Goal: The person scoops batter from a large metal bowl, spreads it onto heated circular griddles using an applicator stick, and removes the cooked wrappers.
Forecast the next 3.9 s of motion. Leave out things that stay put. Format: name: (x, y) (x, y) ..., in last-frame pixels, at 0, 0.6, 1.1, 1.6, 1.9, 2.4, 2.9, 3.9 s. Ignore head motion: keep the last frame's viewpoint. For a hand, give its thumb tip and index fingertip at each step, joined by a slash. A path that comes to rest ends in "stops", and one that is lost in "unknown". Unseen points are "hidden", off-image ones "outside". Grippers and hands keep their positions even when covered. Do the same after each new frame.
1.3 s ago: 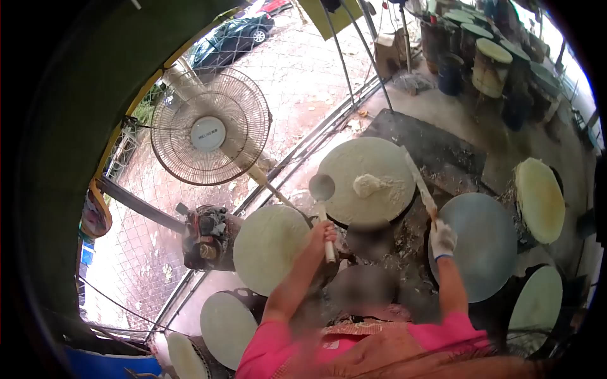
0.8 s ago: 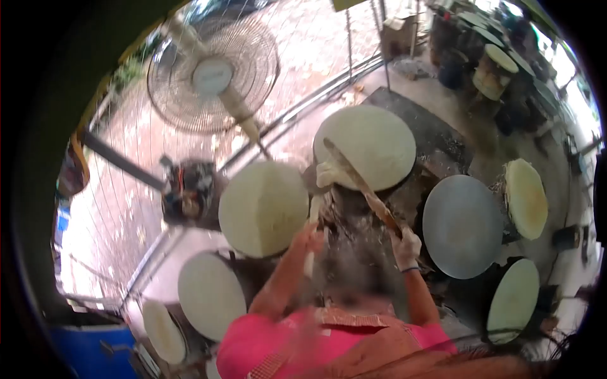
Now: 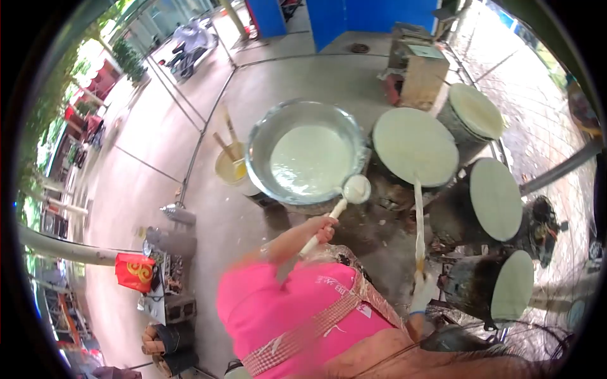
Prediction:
metal ladle with wooden handle: (337, 210) (282, 176) (275, 125) (229, 2) (273, 100) (381, 264) outside (431, 370)
long flat wooden applicator stick: (419, 232) (316, 179) (309, 156) (334, 31) (323, 159) (350, 307) outside outside
left hand: (336, 223)/(338, 222) (285, 179)/(284, 177) (276, 126)/(276, 129) (225, 24)/(233, 11) (269, 102)/(257, 103) (384, 261)/(381, 264) outside (429, 353)/(433, 365)
right hand: (418, 274)/(418, 276) (320, 187)/(329, 188) (310, 189)/(320, 193) (340, 89)/(350, 86) (323, 198)/(328, 201) (316, 326)/(314, 327) outside outside

